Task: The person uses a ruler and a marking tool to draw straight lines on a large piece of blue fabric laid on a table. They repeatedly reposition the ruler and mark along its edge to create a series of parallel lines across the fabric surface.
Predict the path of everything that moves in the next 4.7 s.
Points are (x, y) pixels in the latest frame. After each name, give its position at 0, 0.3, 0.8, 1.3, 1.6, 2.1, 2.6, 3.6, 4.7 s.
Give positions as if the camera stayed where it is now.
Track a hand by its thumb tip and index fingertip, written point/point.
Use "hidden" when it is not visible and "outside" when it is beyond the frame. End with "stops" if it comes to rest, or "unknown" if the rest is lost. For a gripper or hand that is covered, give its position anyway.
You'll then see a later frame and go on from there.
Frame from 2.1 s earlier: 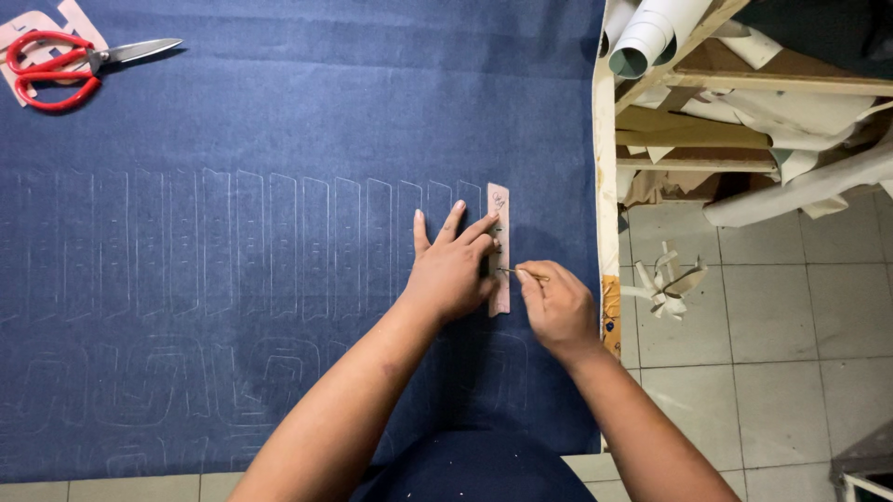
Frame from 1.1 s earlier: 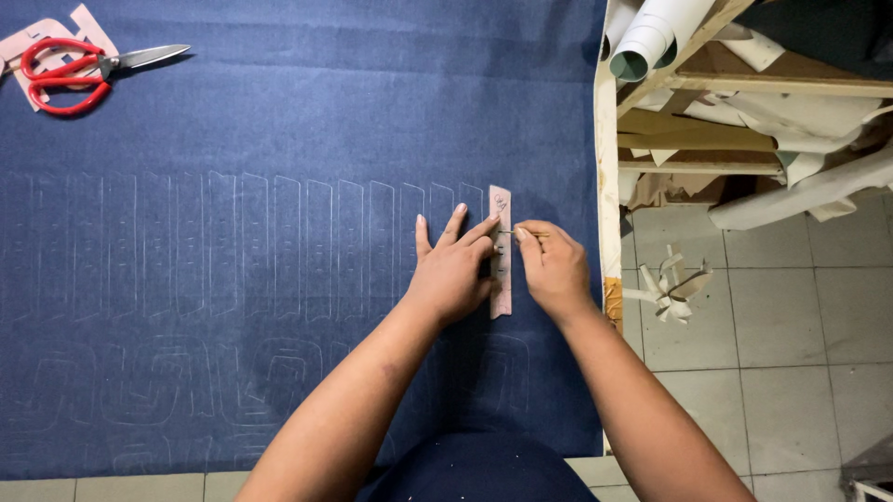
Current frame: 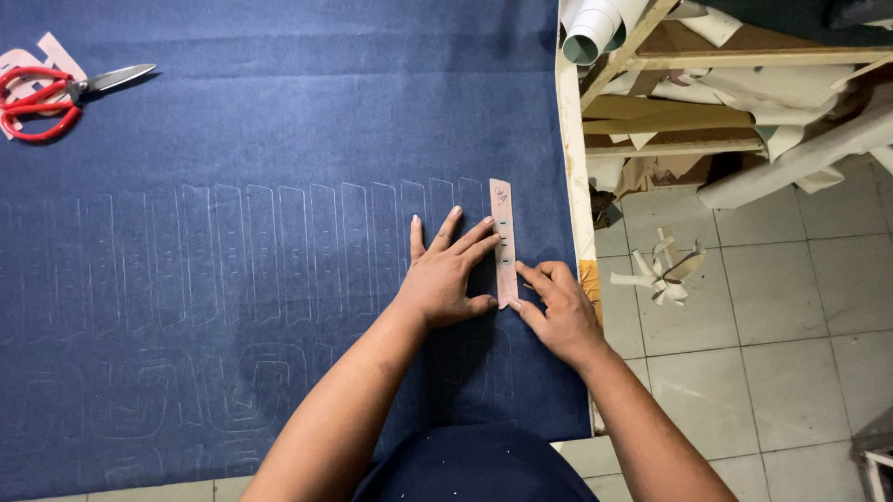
thin marking tool: hidden hidden hidden hidden hidden hidden (509, 170) (535, 297) (516, 271)
left hand: (489, 308)/(498, 235) (489, 309)/(495, 236) (474, 277)/(494, 234) (499, 308)/(502, 240) (503, 294)/(507, 266) (514, 296)/(513, 275) (514, 281)/(513, 263) (506, 295)/(507, 270) (497, 254)/(503, 254)
right hand: (513, 305)/(519, 265) (511, 304)/(517, 265) (513, 306)/(516, 265) (515, 306)/(517, 267) (535, 240)/(530, 232) (502, 219)/(501, 215) (504, 171)/(502, 167) (541, 306)/(536, 295) (511, 272)/(512, 266)

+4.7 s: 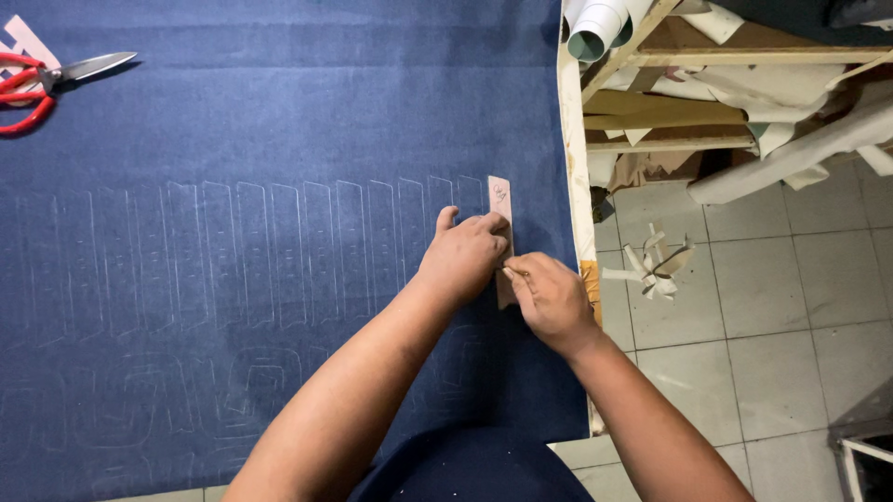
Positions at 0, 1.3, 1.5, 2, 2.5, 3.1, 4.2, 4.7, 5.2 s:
pink ruler template strip: (502, 243) (502, 243) (502, 243) (502, 243) (502, 243) (502, 243) (409, 143) (490, 290) (474, 245)
thin marking tool: (515, 271) (526, 250) (515, 249) (513, 238) (513, 217) hidden hidden hidden hidden
large blue fabric: (297, 243) (297, 243) (297, 243) (297, 243) (297, 243) (288, 245) (254, 184) (254, 139) (248, 198)
left hand: (495, 253)/(500, 252) (495, 265)/(498, 252) (495, 263)/(499, 250) (494, 265)/(501, 248) (484, 259)/(490, 245) (448, 321)/(435, 274) (397, 218)/(375, 170) (353, 130)/(333, 87) (456, 328)/(436, 288)
right hand: (510, 271)/(511, 265) (534, 250)/(530, 244) (524, 251)/(519, 244) (527, 242)/(519, 234) (518, 217)/(514, 212) (548, 351)/(585, 312) (397, 193)/(419, 174) (499, 328)/(509, 312) (483, 273)/(498, 258)

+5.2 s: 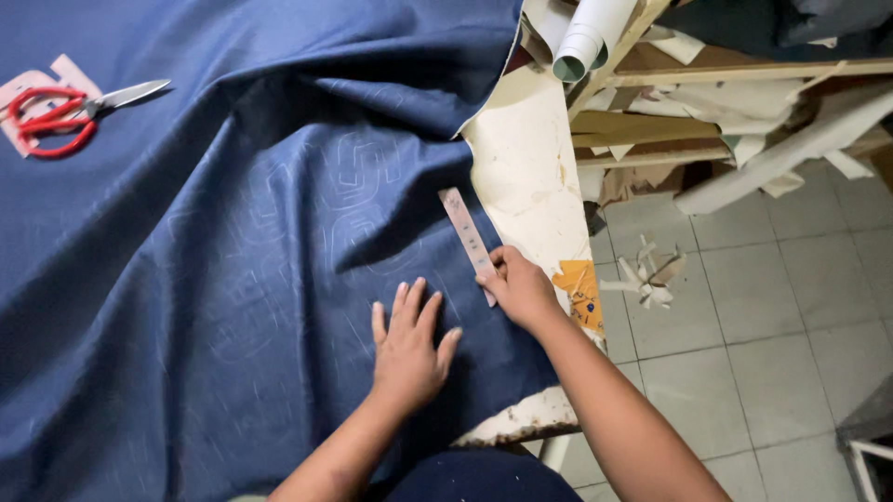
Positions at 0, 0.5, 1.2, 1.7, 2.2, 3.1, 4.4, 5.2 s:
pink ruler template strip: (470, 245) (475, 325) (474, 322) (471, 321) (474, 324) (472, 324) (481, 329) (486, 326)
large blue fabric: (265, 202) (253, 231) (246, 270) stops
left hand: (458, 325)/(437, 287) (443, 336)/(440, 304) (473, 364)/(454, 314) (451, 348)/(453, 313) (476, 365)/(453, 315) (481, 374)/(471, 337) (492, 365)/(463, 305) (488, 364)/(463, 306)
right hand: (480, 276)/(493, 261) (496, 351)/(501, 337) (497, 369)/(484, 321) (504, 367)/(481, 319) (502, 371)/(483, 320) (528, 327)/(517, 304) (505, 356)/(480, 296) (480, 260)/(473, 257)

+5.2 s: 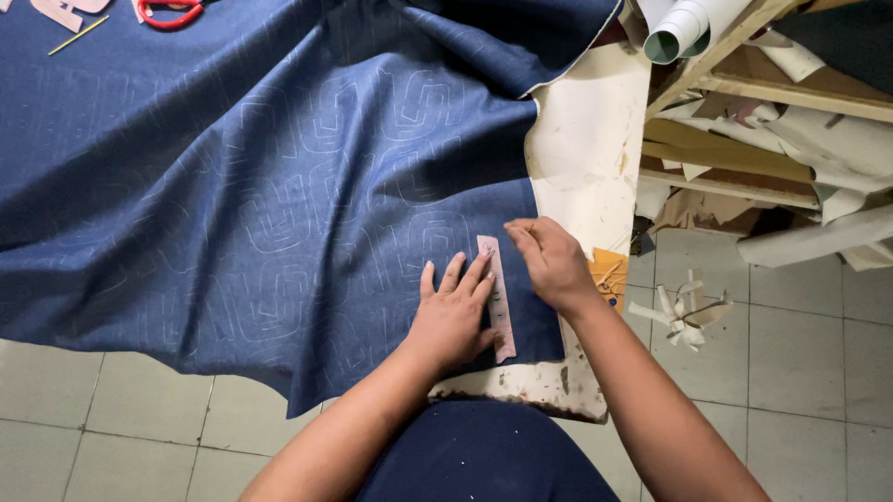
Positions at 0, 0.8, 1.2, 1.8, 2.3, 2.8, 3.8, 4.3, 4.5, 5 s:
thin marking tool: (515, 227) (503, 237) (506, 237) (534, 334) (541, 355) (520, 369) (530, 366) (532, 385) (539, 340) (527, 313)
left hand: (494, 337)/(487, 276) (497, 339)/(491, 278) (494, 336)/(491, 275) (507, 340)/(500, 277) (506, 335)/(496, 277) (504, 338)/(496, 275) (503, 317)/(503, 285) (504, 319)/(503, 288) (511, 346)/(500, 287) (515, 356)/(499, 266)
right hand: (516, 234)/(511, 231) (502, 237)/(495, 230) (506, 237)/(504, 231) (531, 337)/(531, 330) (546, 365)/(541, 357) (532, 381)/(524, 368) (534, 370)/(528, 360) (528, 391)/(528, 385) (544, 348)/(540, 341) (512, 293)/(508, 285)

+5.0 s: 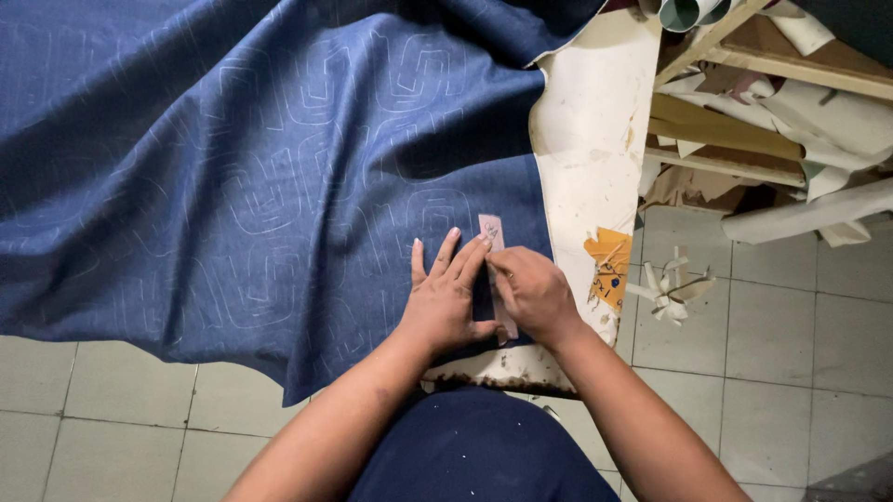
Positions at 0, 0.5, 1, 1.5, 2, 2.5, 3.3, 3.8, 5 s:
pink ruler template strip: (498, 279) (498, 279) (498, 279) (498, 279) (498, 279) (498, 279) (482, 267) (507, 261) (505, 269)
thin marking tool: (511, 288) (500, 262) (485, 216) (512, 258) (504, 274) (506, 285) hidden hidden hidden
left hand: (499, 330)/(485, 242) (497, 331)/(489, 265) (489, 328)/(483, 265) (494, 330)/(484, 267) (488, 326)/(479, 264) (482, 324)/(472, 259) (465, 309)/(468, 249) (467, 315)/(483, 261) (484, 308)/(496, 285)
right hand: (496, 269)/(493, 260) (510, 269)/(504, 261) (486, 217)/(482, 212) (518, 259)/(515, 253) (506, 274)/(504, 268) (512, 287)/(505, 282) (479, 312)/(506, 266) (513, 309)/(524, 281) (506, 315)/(519, 275)

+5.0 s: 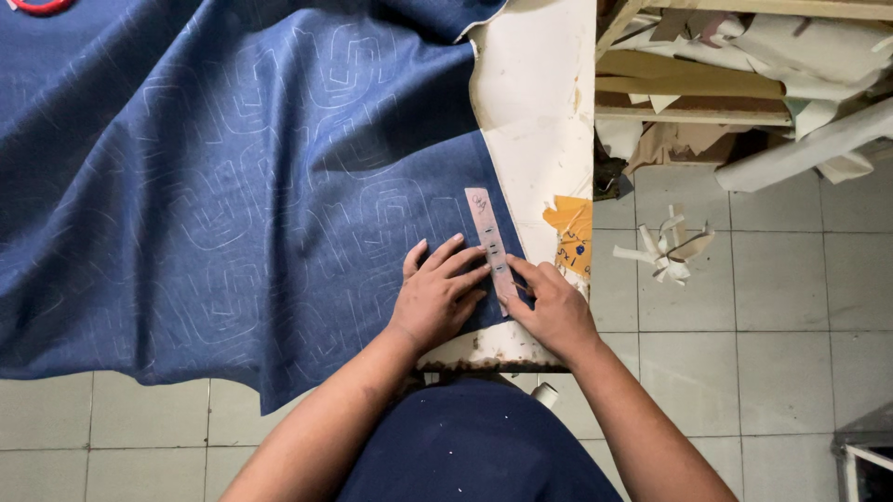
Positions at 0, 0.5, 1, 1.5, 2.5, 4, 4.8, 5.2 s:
thin marking tool: hidden hidden hidden (501, 229) hidden (483, 199) (505, 187) (532, 281)
left hand: (479, 294)/(488, 269) (479, 295)/(490, 266) (478, 293)/(498, 260) (499, 290)/(496, 250) (492, 285)/(484, 243) (497, 281)/(505, 254) (501, 282)/(511, 266) (499, 285)/(505, 266)
right hand: (502, 298)/(510, 256) (508, 303)/(512, 256) (508, 300)/(512, 255) (504, 233)/(502, 228) (520, 288)/(512, 257) (479, 205)/(482, 208) (505, 187)/(503, 184) (535, 287)/(532, 280)

